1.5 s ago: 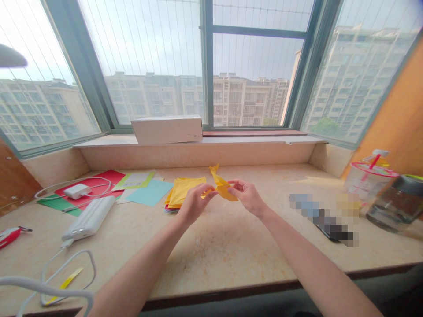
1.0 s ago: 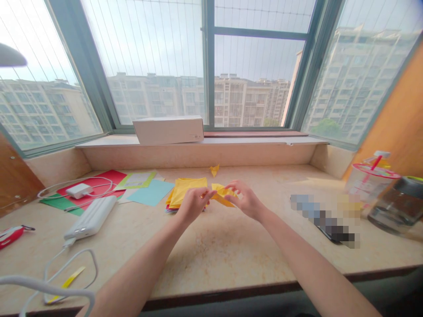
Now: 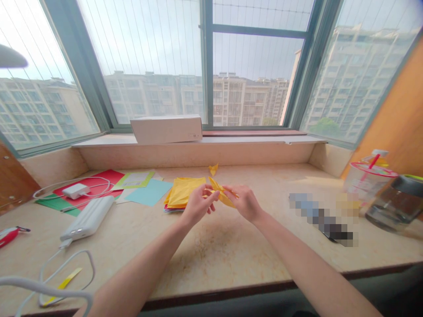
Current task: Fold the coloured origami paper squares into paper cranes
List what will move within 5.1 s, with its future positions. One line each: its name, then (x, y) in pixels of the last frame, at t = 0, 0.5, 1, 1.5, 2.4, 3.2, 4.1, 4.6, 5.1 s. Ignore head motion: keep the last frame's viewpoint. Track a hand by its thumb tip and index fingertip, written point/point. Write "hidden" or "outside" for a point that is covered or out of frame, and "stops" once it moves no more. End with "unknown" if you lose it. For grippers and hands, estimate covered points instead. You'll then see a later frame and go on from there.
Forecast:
yellow origami paper crane: (222, 193) (218, 190) (217, 189) (218, 187) (218, 185) (213, 182) (218, 192) stops
left hand: (221, 192)/(216, 191) (218, 189)/(215, 192) (218, 193)/(211, 184) (216, 190)/(212, 180) (214, 193)/(218, 193) (206, 186)/(206, 196) (222, 197)/(225, 201) (216, 196)/(221, 193) (208, 196)/(216, 188)
right hand: (225, 192)/(219, 189) (228, 186)/(224, 190) (223, 190)/(223, 191) (225, 190)/(222, 189) (223, 192)/(225, 186) (232, 185)/(229, 182) (229, 186)/(231, 182) (220, 197)/(226, 176) (228, 193)/(230, 173)

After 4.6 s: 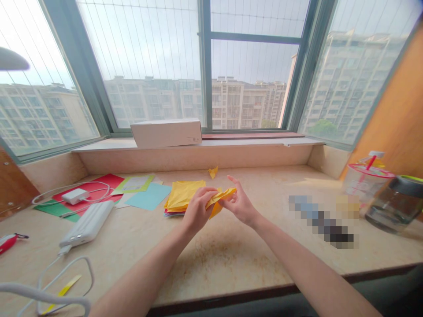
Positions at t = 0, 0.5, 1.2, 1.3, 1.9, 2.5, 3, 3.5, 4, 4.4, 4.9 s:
yellow origami paper crane: (220, 197) (221, 195) (222, 198) (223, 198) (222, 202) (219, 195) (218, 194) (219, 200) (220, 200) (222, 201) (222, 206)
right hand: (220, 200)/(226, 179) (228, 197)/(230, 176) (227, 193)/(225, 191) (228, 191)/(226, 193) (225, 196)/(223, 198) (229, 192)/(226, 192) (226, 194)/(223, 194) (225, 196)/(222, 198) stops

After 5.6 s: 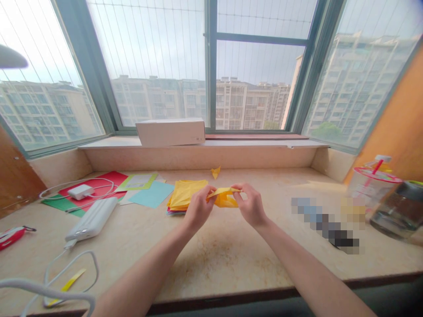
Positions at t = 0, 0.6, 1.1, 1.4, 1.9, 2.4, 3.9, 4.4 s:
yellow origami paper crane: (225, 197) (227, 199) (223, 192) (222, 189) (222, 190) (218, 187) (216, 199) (215, 199)
left hand: (217, 194)/(217, 194) (223, 200)/(224, 202) (211, 196)/(211, 189) (213, 189)/(217, 200) (221, 195)/(217, 202) (220, 194)/(217, 193) (213, 187)/(207, 199) (214, 186)/(208, 201)
right hand: (235, 191)/(231, 190) (232, 190)/(229, 187) (237, 190)/(229, 187) (237, 191)/(230, 181) (235, 186)/(229, 183) (232, 186)/(232, 181) (228, 195)/(229, 200) (229, 199)/(227, 190)

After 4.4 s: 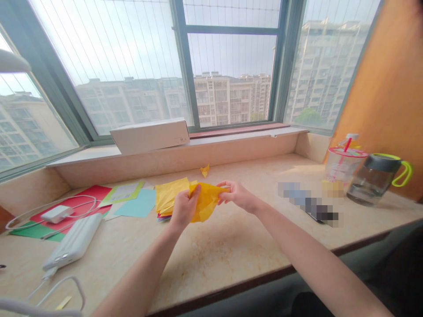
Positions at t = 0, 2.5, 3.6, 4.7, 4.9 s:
yellow origami paper crane: (204, 199) (181, 199) (196, 199) (201, 198) (204, 198)
stack of coloured paper squares: (167, 199) (167, 199) (189, 211) (193, 208) (193, 205)
left hand: (201, 186)/(198, 203) (190, 199)/(186, 193) (187, 196)/(184, 194) (191, 194)/(193, 193) (197, 197)/(199, 192)
right hand: (218, 196)/(216, 188) (223, 189)/(218, 189) (207, 202)/(206, 201) (212, 211)/(213, 191) (211, 202)/(216, 185)

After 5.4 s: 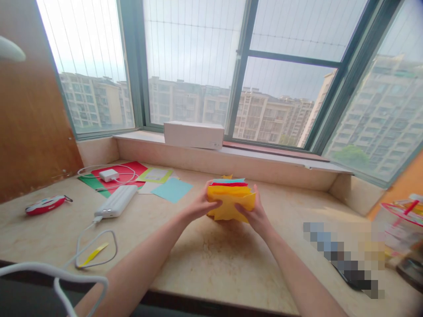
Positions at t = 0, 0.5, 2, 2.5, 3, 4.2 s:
yellow origami paper crane: (231, 203) (230, 210) (236, 207) (229, 201) (223, 198) (208, 197)
stack of coloured paper squares: (231, 197) (230, 203) (236, 202) (228, 198) (223, 197) (208, 202)
left hand: (225, 202)/(222, 185) (227, 199)/(219, 180) (227, 191)/(231, 191) (219, 186)/(221, 190) (212, 185)/(212, 187) (203, 192)/(203, 194)
right hand: (237, 203)/(251, 185) (238, 200)/(241, 186) (249, 195)/(245, 193) (242, 196)/(239, 195) (234, 201)/(234, 200) (234, 178)/(232, 179)

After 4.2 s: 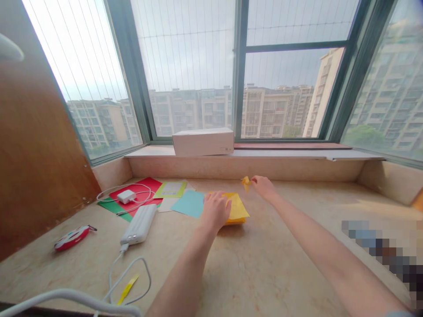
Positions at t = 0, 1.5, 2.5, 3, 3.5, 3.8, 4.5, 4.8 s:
yellow origami paper crane: (246, 182) (263, 210) (256, 205) (262, 200) (263, 198) (260, 196) (263, 202) (264, 202)
left hand: (225, 202)/(226, 203) (262, 214)/(260, 210) (248, 196)/(240, 191) (263, 210)/(251, 193) (261, 207)/(250, 194) (256, 205)/(253, 202) (264, 208)/(262, 200) (266, 209)/(259, 201)
right hand: (253, 181)/(251, 182) (268, 209)/(262, 203) (271, 209)/(265, 207) (271, 208)/(267, 208) (273, 211)/(268, 208) (278, 213)/(267, 201) (267, 216)/(262, 214) (269, 215)/(262, 208)

